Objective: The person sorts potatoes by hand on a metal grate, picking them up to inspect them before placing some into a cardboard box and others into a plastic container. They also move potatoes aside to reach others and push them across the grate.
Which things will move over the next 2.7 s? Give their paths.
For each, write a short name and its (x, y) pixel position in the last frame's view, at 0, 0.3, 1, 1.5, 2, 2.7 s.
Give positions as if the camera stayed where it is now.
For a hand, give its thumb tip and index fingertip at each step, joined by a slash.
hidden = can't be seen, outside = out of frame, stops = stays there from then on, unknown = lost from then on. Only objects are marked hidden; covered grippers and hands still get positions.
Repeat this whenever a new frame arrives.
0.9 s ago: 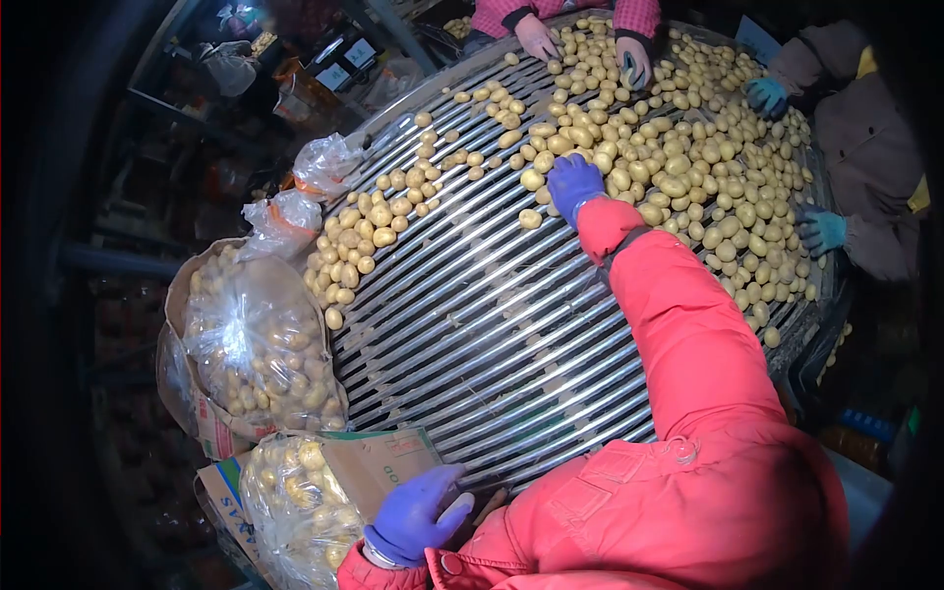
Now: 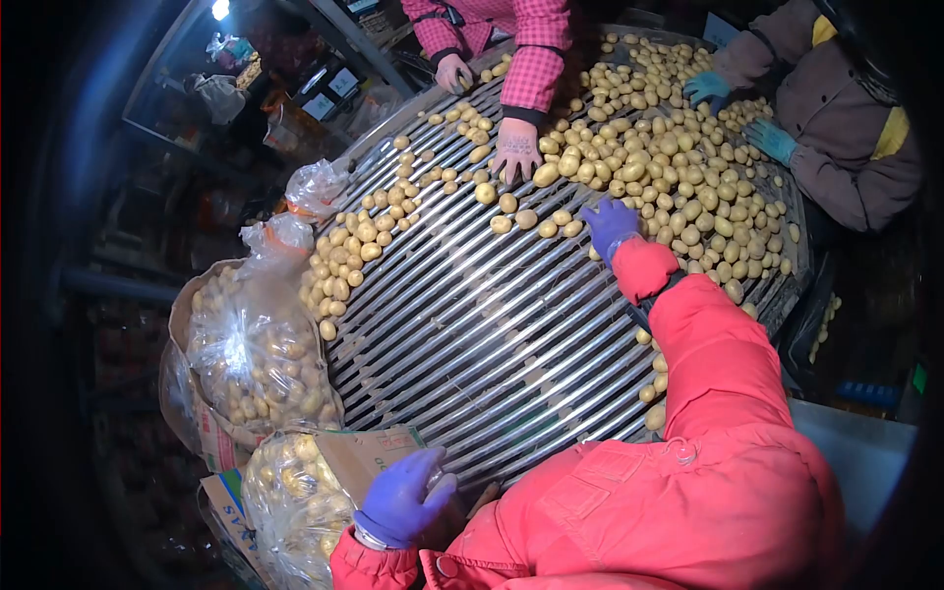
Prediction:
large oblong yellow potato: hidden hidden (607, 197) (587, 209) (492, 253) hidden
round yellow potato: hidden hidden (615, 220) (593, 210) (570, 200) hidden
right hand: (594, 232)/(585, 211) (605, 241)/(602, 217) (615, 198)/(606, 185) (579, 226)/(584, 184) (490, 263)/(484, 239) (577, 186)/(560, 168)

